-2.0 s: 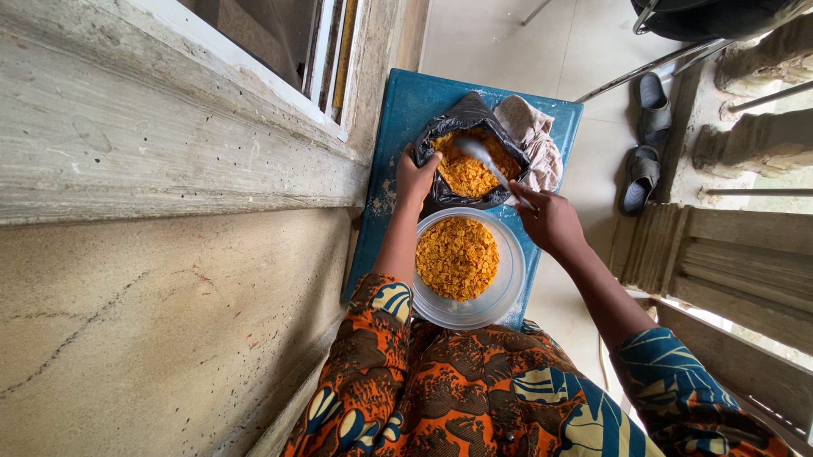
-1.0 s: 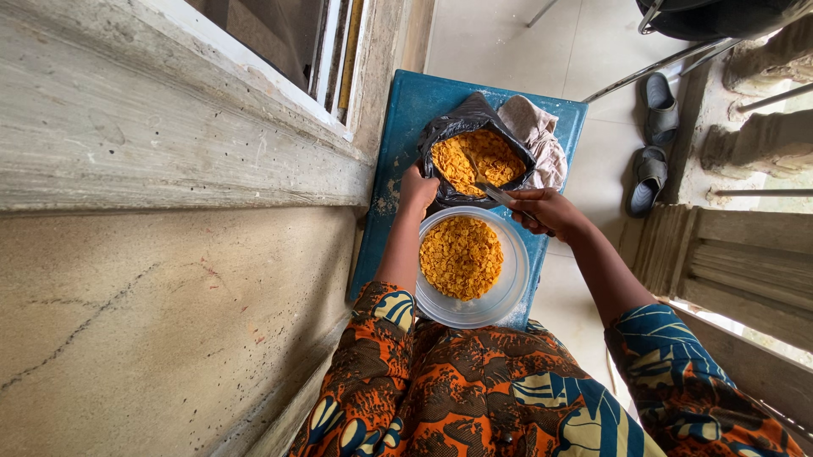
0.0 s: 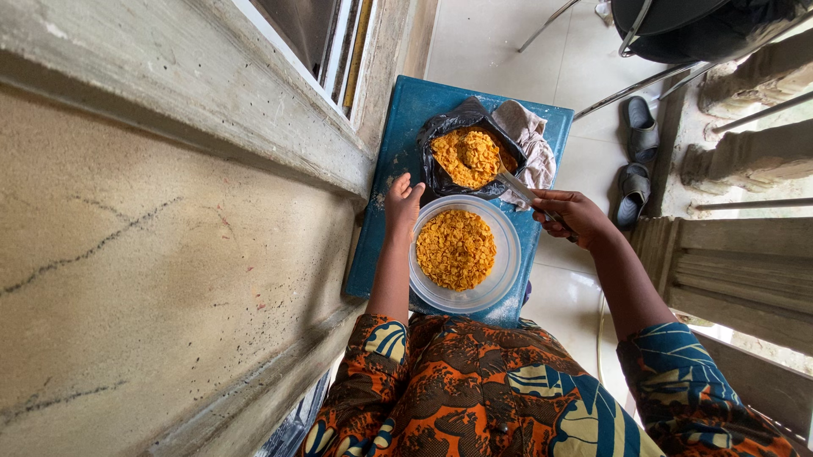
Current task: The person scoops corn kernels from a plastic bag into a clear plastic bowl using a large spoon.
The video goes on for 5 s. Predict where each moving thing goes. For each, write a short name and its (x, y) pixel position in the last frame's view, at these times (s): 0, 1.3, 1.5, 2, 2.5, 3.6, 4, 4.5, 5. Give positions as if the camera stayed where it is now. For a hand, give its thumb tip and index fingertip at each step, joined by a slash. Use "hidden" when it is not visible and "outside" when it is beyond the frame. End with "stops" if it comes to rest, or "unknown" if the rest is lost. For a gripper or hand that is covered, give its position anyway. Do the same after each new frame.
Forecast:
large metal spoon: (511, 182) (471, 291) (465, 276) (480, 276) (489, 265) (519, 179) (514, 182) (497, 185) (490, 193)
left hand: (421, 185)/(407, 175) (422, 205)/(418, 194) (420, 204)/(418, 193) (416, 199)/(413, 190) (418, 194)/(417, 183) (442, 179)/(420, 160) (443, 178)/(423, 155) (431, 184)/(419, 158) (421, 185)/(424, 172)
right hand: (540, 201)/(529, 192) (505, 318)/(493, 298) (496, 305)/(487, 288) (508, 306)/(500, 293) (513, 304)/(508, 287) (530, 215)/(528, 196) (530, 214)/(527, 201) (521, 214)/(518, 203) (517, 204)/(504, 201)

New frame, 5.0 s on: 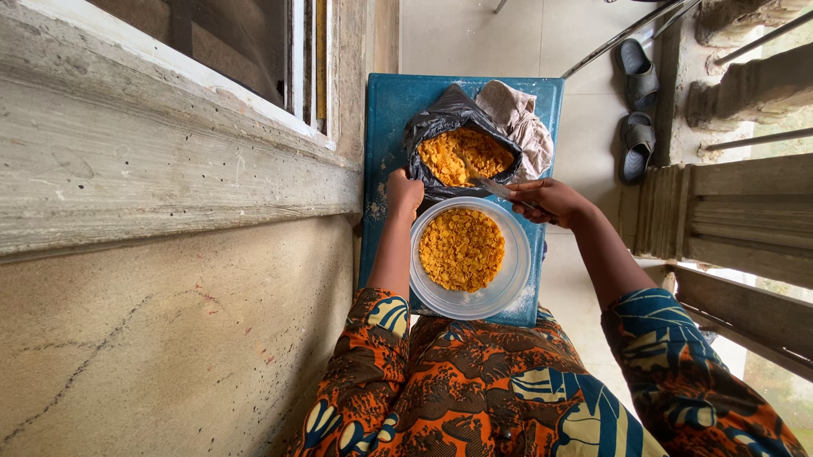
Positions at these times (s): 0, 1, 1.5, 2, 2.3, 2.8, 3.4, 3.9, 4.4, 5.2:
large metal spoon: (486, 185) (511, 180) (512, 230) (503, 268) (491, 272) (485, 272) (491, 195) (484, 153) (476, 163) (475, 172)
left hand: (415, 187)/(416, 173) (419, 184)/(416, 181) (426, 194)/(423, 192) (423, 214)/(423, 202) (417, 219)/(419, 203) (418, 225)/(419, 209) (419, 200)/(410, 187) (440, 158)/(398, 136) (432, 161)/(398, 139) (429, 169)/(407, 143)
right hand: (515, 193)/(501, 191) (548, 199)/(531, 195) (560, 257)/(540, 246) (526, 303)/(521, 284) (513, 318)/(511, 293) (508, 310)/(503, 288) (517, 241)/(518, 217) (500, 183)/(495, 161) (506, 189)/(493, 175) (502, 186)/(495, 182)

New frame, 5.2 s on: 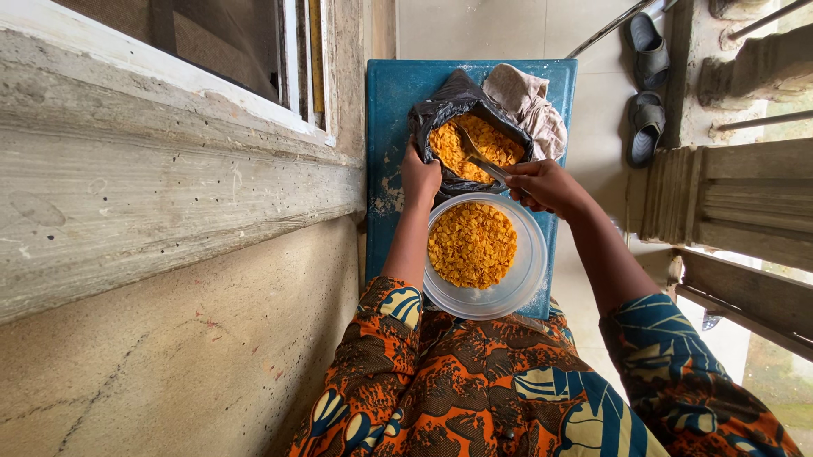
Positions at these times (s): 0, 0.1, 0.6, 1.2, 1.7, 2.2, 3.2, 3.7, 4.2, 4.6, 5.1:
large metal spoon: (483, 163) (485, 163) (494, 166) (505, 171) (505, 198) (517, 269) (524, 271) (507, 294) (523, 233) (523, 167) (511, 166)
left hand: (434, 160)/(412, 133) (437, 157)/(417, 135) (434, 149)/(405, 136) (431, 168)/(404, 156) (430, 191)/(412, 173) (425, 219)/(417, 197) (426, 235)/(417, 214) (422, 232)/(420, 214) (422, 206)/(419, 194) (440, 172)/(411, 162) (451, 164)/(420, 148)
right hand: (511, 178)/(503, 173) (511, 175)/(501, 169) (528, 182)/(512, 176) (542, 190)/(526, 183) (547, 223)/(527, 215) (546, 296)/(538, 278) (537, 303)/(535, 279) (542, 331)/(535, 312) (568, 289)/(560, 263) (546, 207)/(542, 188) (538, 198)/(533, 183)

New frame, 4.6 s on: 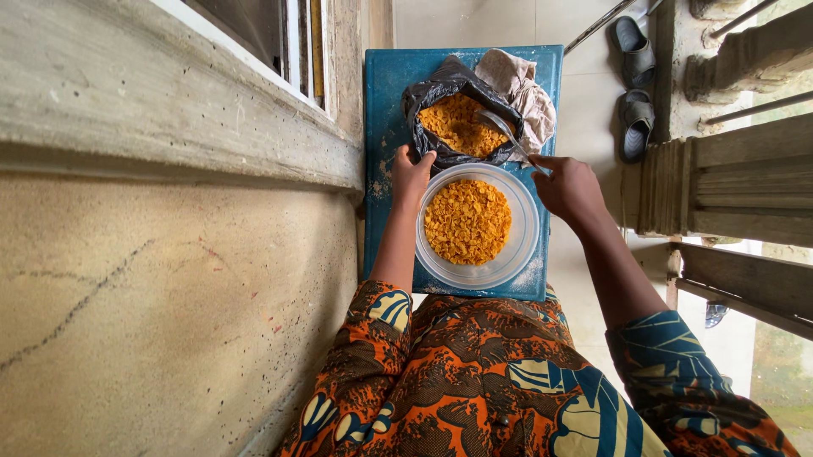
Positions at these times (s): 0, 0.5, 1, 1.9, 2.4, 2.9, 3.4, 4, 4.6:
large metal spoon: (513, 140) (502, 140) (498, 148) (492, 152) (499, 143) (506, 144) (510, 175) (499, 239) (500, 261)
left hand: (434, 150)/(406, 143) (445, 144)/(415, 131) (426, 159)/(420, 136) (429, 147)/(414, 136) (429, 145)/(402, 135) (428, 150)/(401, 140) (427, 163)/(404, 154) (420, 188)/(405, 178) (422, 194)/(411, 185)
right hand: (535, 177)/(532, 160) (528, 170)/(523, 157) (532, 168)/(525, 161) (526, 161)/(509, 158) (532, 155)/(516, 152) (540, 159)/(524, 158) (553, 197)/(535, 192) (537, 271)/(527, 257) (544, 282)/(522, 267)

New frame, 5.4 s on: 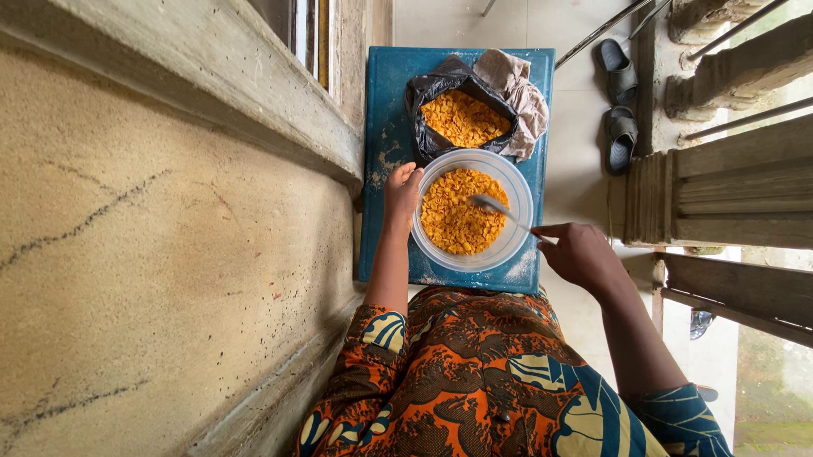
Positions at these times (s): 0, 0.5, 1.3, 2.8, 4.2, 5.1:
large metal spoon: (507, 215) (521, 140) (519, 104) (493, 132) (509, 130) (513, 218)
left hand: (420, 169)/(415, 163) (433, 126)/(398, 110) (436, 85)/(422, 72) (429, 86)/(403, 76) (402, 149)/(410, 140) (413, 186)/(414, 180)
right hand: (541, 244)/(533, 233) (545, 173)/(546, 158) (529, 130)/(530, 109) (518, 141)/(517, 155) (546, 149)/(532, 150) (544, 244)/(532, 239)

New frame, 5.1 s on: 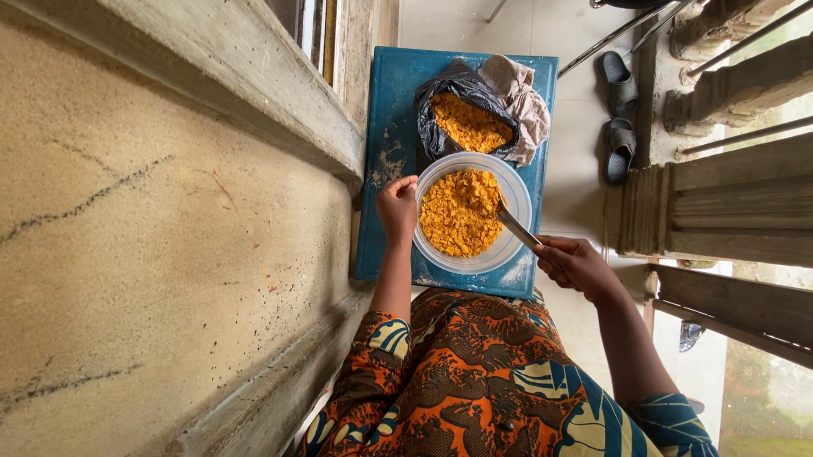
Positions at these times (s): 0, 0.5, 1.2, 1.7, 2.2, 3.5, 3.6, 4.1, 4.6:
large metal spoon: (511, 221) (490, 223) (506, 214) (503, 231) (503, 246) (567, 126) (567, 123) (539, 120) (529, 119)
black plastic bag of corn: (466, 116) (466, 116) (466, 116) (466, 116) (466, 116) (455, 121) (454, 120) (440, 116) (457, 115)
left hand: (414, 184)/(415, 178) (413, 188)/(415, 181) (415, 190)/(418, 182) (419, 190)/(421, 183) (419, 188)/(421, 182) (510, 124)/(511, 131) (504, 123)/(507, 132) (469, 101)/(473, 105) (429, 116)/(392, 101)
right hand: (540, 248)/(529, 242) (517, 268)/(515, 248) (528, 254)/(527, 239) (531, 268)/(528, 253) (536, 277)/(533, 266) (575, 167)/(580, 156) (575, 165)/(579, 152) (558, 162)/(556, 150) (545, 152)/(545, 137)

